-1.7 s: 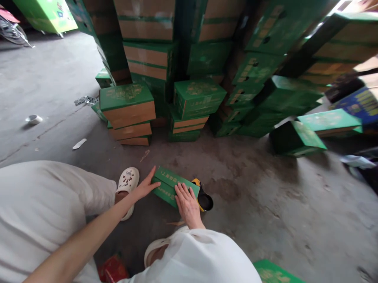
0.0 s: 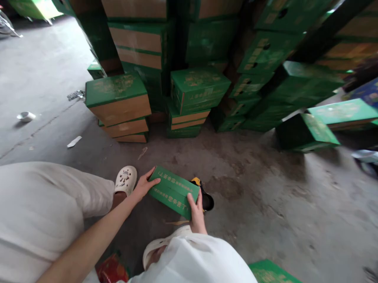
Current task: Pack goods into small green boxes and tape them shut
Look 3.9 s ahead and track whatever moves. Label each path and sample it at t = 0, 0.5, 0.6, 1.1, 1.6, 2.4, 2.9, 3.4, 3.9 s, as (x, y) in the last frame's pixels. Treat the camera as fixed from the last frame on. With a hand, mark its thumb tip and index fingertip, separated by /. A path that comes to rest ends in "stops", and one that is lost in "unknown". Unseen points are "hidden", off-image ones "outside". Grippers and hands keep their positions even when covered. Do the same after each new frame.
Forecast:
yellow and black tape dispenser: (204, 197) (201, 187) (205, 181) (160, 183) (160, 184) (177, 191) (175, 190) (175, 190) (192, 202)
left hand: (161, 177)/(156, 166) (159, 175)/(157, 164) (159, 175)/(156, 164) (158, 178)/(158, 166) (151, 170)/(154, 175) (136, 162)/(135, 164) (152, 171)/(152, 173) (158, 173)/(160, 171) (162, 176)/(160, 163)
right hand: (195, 194)/(200, 186) (197, 190)/(201, 193) (205, 184)/(209, 192) (162, 181)/(170, 188) (164, 182)/(171, 189) (180, 191)/(190, 199) (177, 189)/(187, 198) (177, 189)/(187, 197) (192, 199)/(202, 208)

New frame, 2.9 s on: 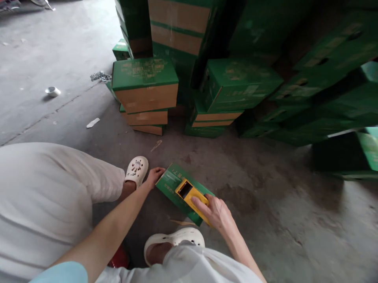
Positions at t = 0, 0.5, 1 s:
yellow and black tape dispenser: (194, 199) (194, 199) (210, 216)
left hand: (166, 169)/(165, 170) (174, 174)/(175, 171) (178, 178)/(176, 163)
right hand: (194, 197)/(203, 208) (193, 196)/(203, 207) (209, 211)/(218, 224)

